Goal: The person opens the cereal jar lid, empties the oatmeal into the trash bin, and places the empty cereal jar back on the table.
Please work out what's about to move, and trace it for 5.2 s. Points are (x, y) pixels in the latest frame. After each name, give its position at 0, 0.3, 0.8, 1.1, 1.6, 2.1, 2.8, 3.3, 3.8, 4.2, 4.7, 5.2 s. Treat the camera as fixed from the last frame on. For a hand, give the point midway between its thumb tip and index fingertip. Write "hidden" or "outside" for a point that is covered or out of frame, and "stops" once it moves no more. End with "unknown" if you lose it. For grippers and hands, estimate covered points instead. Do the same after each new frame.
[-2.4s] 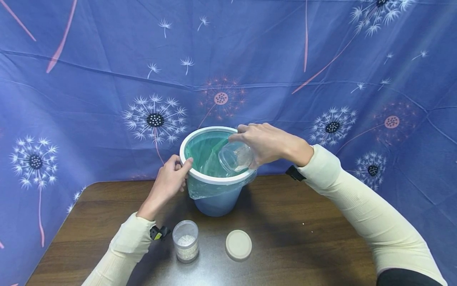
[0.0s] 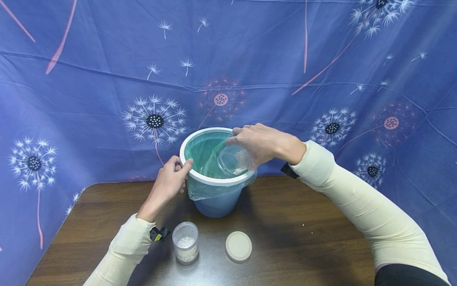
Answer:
clear plastic cereal jar: (235, 159) (235, 159) (236, 159) (236, 160) (235, 160) (236, 159) (236, 157) (238, 155) stops

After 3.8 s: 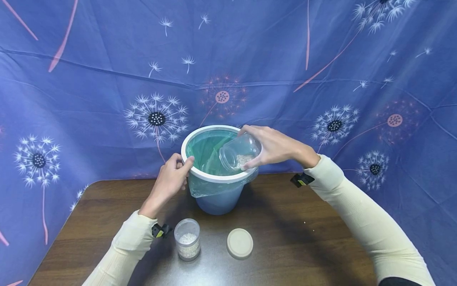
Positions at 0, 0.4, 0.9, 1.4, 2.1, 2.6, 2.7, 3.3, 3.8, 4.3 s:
right hand: (244, 152) (244, 149) (244, 147) (243, 148) (240, 152) (238, 152) stops

